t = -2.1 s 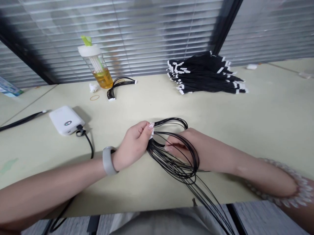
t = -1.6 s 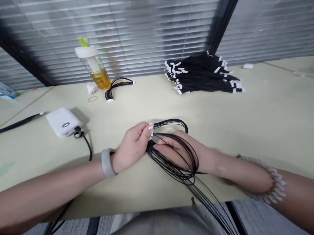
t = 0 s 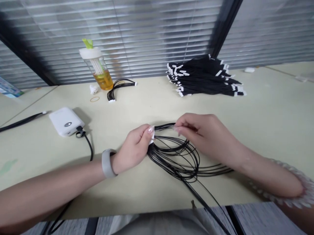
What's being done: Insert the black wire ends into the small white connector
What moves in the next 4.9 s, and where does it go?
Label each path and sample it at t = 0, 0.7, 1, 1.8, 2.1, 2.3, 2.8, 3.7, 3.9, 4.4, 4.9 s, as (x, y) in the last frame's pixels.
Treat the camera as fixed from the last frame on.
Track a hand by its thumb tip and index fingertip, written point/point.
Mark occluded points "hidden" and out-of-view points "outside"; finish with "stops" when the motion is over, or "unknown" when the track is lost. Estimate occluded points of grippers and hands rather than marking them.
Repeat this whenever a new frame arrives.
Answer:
looped black wire harness with white connectors: (173, 153) (174, 153) (175, 154) (175, 155) (177, 158) (175, 155) (171, 144) (174, 148) (174, 148) (171, 148) (171, 152)
left hand: (154, 128)/(150, 141) (155, 129)/(150, 142) (156, 130)/(150, 143) (156, 131)/(150, 144) (159, 135)/(151, 146) (157, 132)/(151, 144) (151, 122)/(147, 136) (152, 125)/(147, 139) stops
right hand: (178, 129)/(179, 132) (173, 133)/(181, 144) (174, 131)/(180, 140) (174, 136)/(180, 144) (172, 135)/(180, 144) (173, 134)/(179, 139) (179, 146)/(199, 152) (169, 154)/(177, 160) (173, 152)/(176, 157) (205, 104)/(198, 100) (179, 132)/(178, 139)

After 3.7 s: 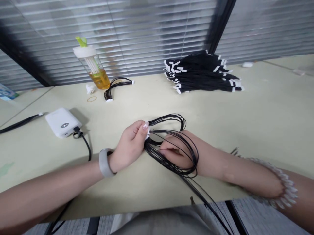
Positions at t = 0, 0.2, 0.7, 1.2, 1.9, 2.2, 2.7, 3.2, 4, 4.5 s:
looped black wire harness with white connectors: (171, 146) (171, 146) (167, 145) (167, 150) (166, 149) (166, 149) (166, 150) stops
right hand: (166, 152)/(174, 157) (170, 149)/(172, 155) (199, 101)/(192, 96) (175, 130)/(174, 137) (178, 131)/(176, 138) (177, 131)/(176, 139) (178, 130)/(176, 137) (179, 130)/(177, 137) (180, 131)/(180, 137) (181, 130)/(183, 139)

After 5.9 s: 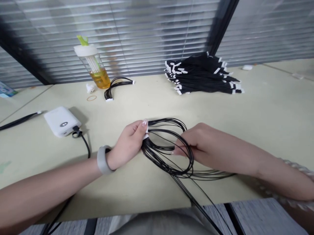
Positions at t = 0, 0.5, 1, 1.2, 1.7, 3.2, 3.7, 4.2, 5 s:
looped black wire harness with white connectors: (168, 148) (169, 147) (168, 148) (170, 150) (172, 155) (165, 142) (170, 146) (172, 149) (169, 137)
left hand: (149, 121)/(145, 136) (148, 121)/(143, 136) (149, 122)/(144, 138) (151, 124)/(146, 139) (153, 131)/(147, 144) (145, 119)/(143, 133) (148, 121)/(144, 136) (150, 124)/(144, 138) (145, 118)/(144, 133)
right hand: (177, 151)/(190, 161) (172, 150)/(176, 158) (229, 81)/(231, 72) (194, 107)/(194, 102) (166, 134)/(175, 144) (172, 139)/(192, 142) (164, 153)/(176, 162) (166, 152)/(166, 160) (185, 122)/(188, 130)

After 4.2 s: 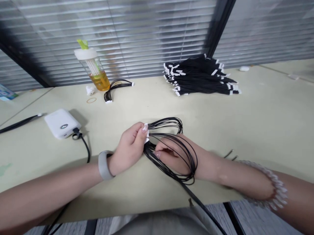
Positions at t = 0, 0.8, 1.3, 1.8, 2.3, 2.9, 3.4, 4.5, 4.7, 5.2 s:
looped black wire harness with white connectors: (170, 150) (167, 138) (168, 149) (169, 152) (169, 153) (170, 155) (169, 155) (168, 150) stops
left hand: (148, 125)/(143, 140) (144, 120)/(143, 134) (149, 124)/(145, 139) (149, 127)/(146, 141) (151, 127)/(146, 142) (153, 129)/(148, 144) (152, 128)/(146, 142) (150, 125)/(144, 139) stops
right hand: (164, 153)/(165, 160) (183, 124)/(185, 131) (183, 115)/(178, 106) (170, 131)/(172, 137) (170, 132)/(171, 137) (170, 135)/(171, 141) (172, 137)/(172, 139) (166, 155)/(173, 163) (182, 139)/(185, 146) (187, 111)/(181, 92)

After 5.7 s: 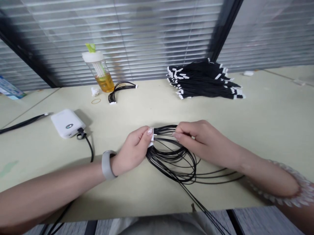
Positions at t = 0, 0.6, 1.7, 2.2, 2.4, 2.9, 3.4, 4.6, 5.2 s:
looped black wire harness with white connectors: (172, 154) (172, 156) (171, 153) (170, 150) (170, 147) (172, 149) (169, 147) (164, 136) (165, 137)
left hand: (153, 129)/(149, 143) (155, 131)/(150, 145) (153, 128)/(148, 141) (151, 124)/(146, 138) (151, 124)/(146, 139) (151, 126)/(146, 140) (150, 125)/(145, 139) (140, 118)/(141, 133) (140, 118)/(143, 133)
right hand: (176, 135)/(183, 145) (175, 135)/(187, 145) (172, 144)/(179, 133) (173, 158)/(188, 167) (171, 158)/(185, 168) (168, 158)/(176, 165) (204, 106)/(198, 94) (184, 159)/(198, 168) (199, 113)/(193, 95)

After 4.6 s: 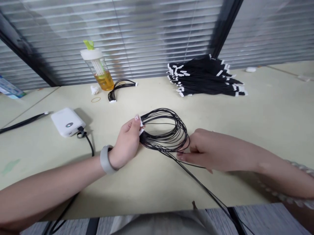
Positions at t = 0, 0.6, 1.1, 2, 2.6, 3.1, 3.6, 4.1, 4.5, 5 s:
looped black wire harness with white connectors: (165, 133) (166, 134) (171, 152) (173, 153) (172, 155) (172, 156) (174, 158) (172, 149) (173, 153) (173, 153)
left hand: (141, 115)/(142, 131) (141, 116)/(144, 131) (152, 125)/(150, 140) (155, 128)/(150, 142) (156, 129)/(150, 143) (156, 129)/(150, 143) (159, 133)/(151, 145) (151, 124)/(147, 139) (153, 126)/(147, 140) (154, 127)/(147, 140)
right hand: (186, 156)/(200, 165) (201, 108)/(195, 90) (173, 131)/(179, 138) (173, 133)/(178, 140) (175, 136)/(176, 143) (176, 137)/(177, 145) (171, 141)/(174, 144) (170, 153)/(196, 156) (167, 158)/(176, 166) (174, 161)/(181, 169)

